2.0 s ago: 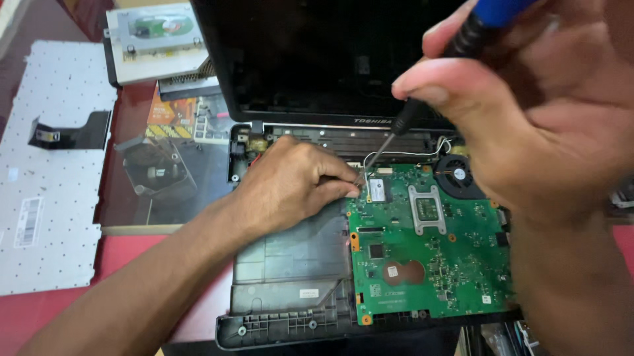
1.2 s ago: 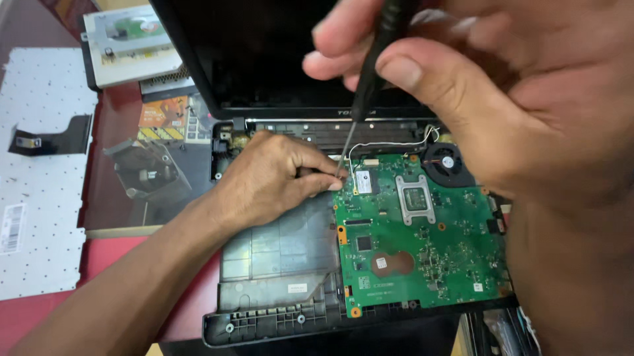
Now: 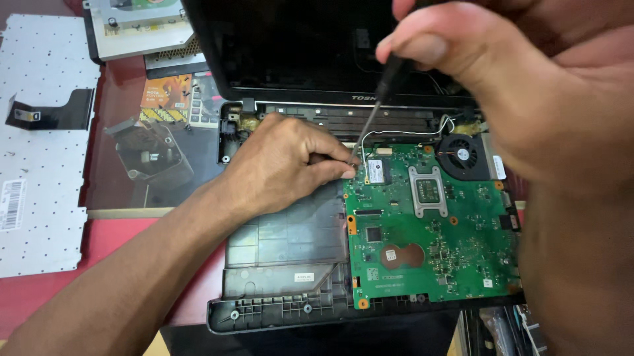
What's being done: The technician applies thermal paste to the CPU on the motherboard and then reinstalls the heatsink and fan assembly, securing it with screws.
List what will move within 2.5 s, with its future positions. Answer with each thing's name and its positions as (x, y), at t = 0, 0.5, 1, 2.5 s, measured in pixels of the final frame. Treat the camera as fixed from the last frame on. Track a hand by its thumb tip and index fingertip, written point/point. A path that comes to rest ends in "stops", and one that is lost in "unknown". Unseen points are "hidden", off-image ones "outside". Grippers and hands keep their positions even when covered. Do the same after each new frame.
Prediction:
black and blue screwdriver: (390, 75) (374, 79) (409, 88) outside
left hand: (357, 176)/(361, 169) (358, 177)/(361, 171) (354, 180)/(358, 170) (108, 106)/(149, 116)
right hand: (531, 51)/(522, 24) (558, 69)/(535, 52) (437, 58)/(409, 47) outside

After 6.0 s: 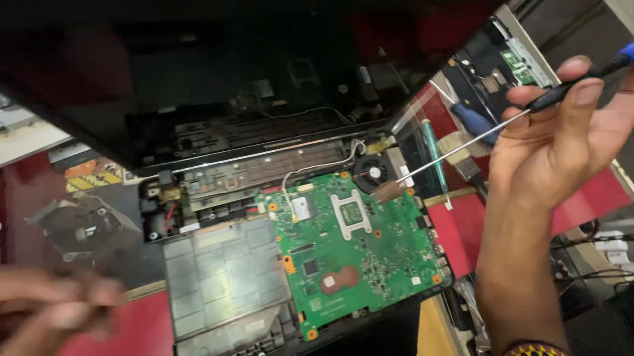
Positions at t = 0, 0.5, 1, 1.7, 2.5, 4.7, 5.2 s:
black and blue screwdriver: (535, 106) (552, 192) (534, 210) (549, 230) (590, 283) hidden hidden
left hand: (69, 318)/(87, 289) (313, 286)/(323, 281) (327, 291)/(338, 288) (313, 299)/(318, 297) (332, 313)/(338, 301) outside outside
right hand: (594, 90)/(628, 62) (632, 180)/(613, 157) (622, 198)/(592, 178) (621, 241)/(550, 229) (607, 257)/outside unknown

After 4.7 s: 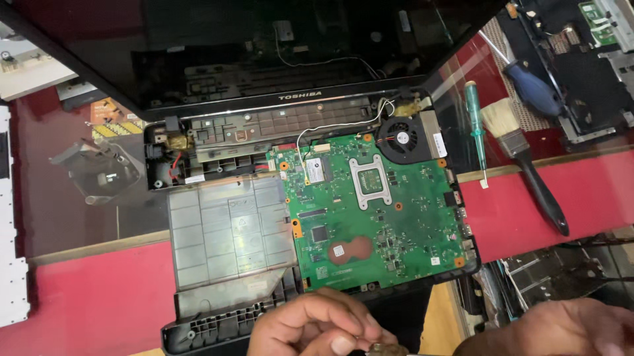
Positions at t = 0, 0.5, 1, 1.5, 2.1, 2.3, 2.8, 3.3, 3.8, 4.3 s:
black and blue screwdriver: hidden hidden (574, 340) (561, 288) outside outside outside outside outside outside
left hand: (353, 345)/(357, 334) (356, 355)/(355, 340) (341, 333)/(341, 324) (356, 307)/(356, 294) (343, 285)/(352, 241) (367, 232)/(382, 194) (430, 160)/(458, 139) (440, 153)/(473, 147) (440, 157)/(472, 148) (438, 156)/(468, 149)

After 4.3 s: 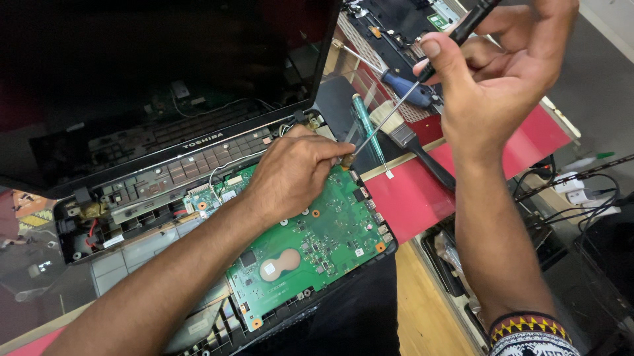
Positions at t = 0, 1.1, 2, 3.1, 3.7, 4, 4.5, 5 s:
black and blue screwdriver: (426, 74) (394, 86) (414, 86) (422, 94) (419, 105) (409, 101) (395, 92) (406, 68)
left hand: (332, 163)/(353, 151) (352, 164)/(358, 159) (350, 164)/(359, 153) (335, 166)/(341, 167) (338, 167)/(343, 165) (343, 167)/(344, 165) (350, 170)/(351, 163) (349, 159)/(350, 158)
right hand: (434, 31)/outside (420, 35)/(447, 17) (457, 26)/outside (472, 35)/(517, 7) (471, 52)/(519, 16) (443, 47)/(500, 20) (439, 33)/(457, 3) outside

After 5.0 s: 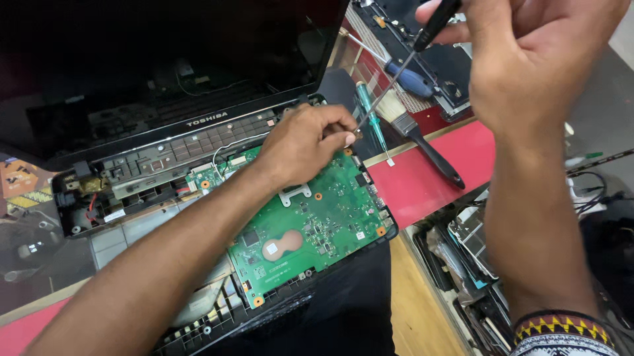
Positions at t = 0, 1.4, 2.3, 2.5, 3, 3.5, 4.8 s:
black and blue screwdriver: (422, 43) (436, 46) (421, 49) (418, 52) (417, 48) (415, 53) (520, 76)
left hand: (354, 142)/(355, 141) (353, 149)/(358, 142) (354, 152)/(360, 145) (353, 152)/(359, 145) (355, 152)/(360, 145) (353, 147)/(360, 138) (350, 132)/(345, 116)
right hand: outside (416, 66)/(428, 38) (384, 73)/(412, 80) (380, 73)/(409, 80) (383, 77)/(398, 56) (399, 64)/(396, 58) (502, 79)/(502, 72)

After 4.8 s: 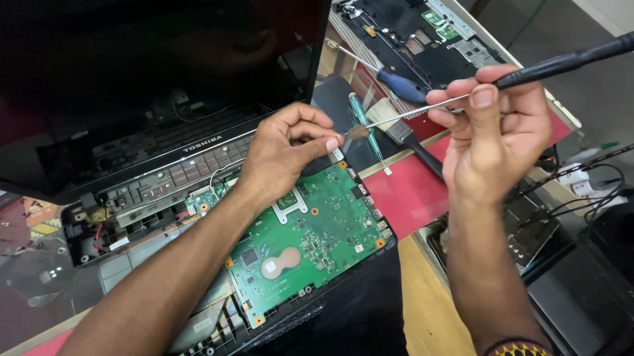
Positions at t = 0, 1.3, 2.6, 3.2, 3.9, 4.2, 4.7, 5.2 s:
black and blue screwdriver: (500, 84) (465, 84) (419, 94) (380, 82) (385, 94) (378, 95) (378, 90) (374, 91)
left hand: (339, 148)/(333, 132) (326, 155)/(336, 133) (319, 157)/(338, 136) (361, 101)/(366, 97) (394, 124)/(394, 107) (382, 134)/(383, 122) (315, 168)/(322, 158) (318, 172)/(323, 173)
right hand: (482, 89)/(483, 81) (446, 92)/(447, 88) (401, 104)/(405, 109) (359, 103)/(388, 106) (412, 35)/(422, 30) (397, 32)/(395, 41) (380, 33)/(386, 39) (362, 51)/(385, 28)

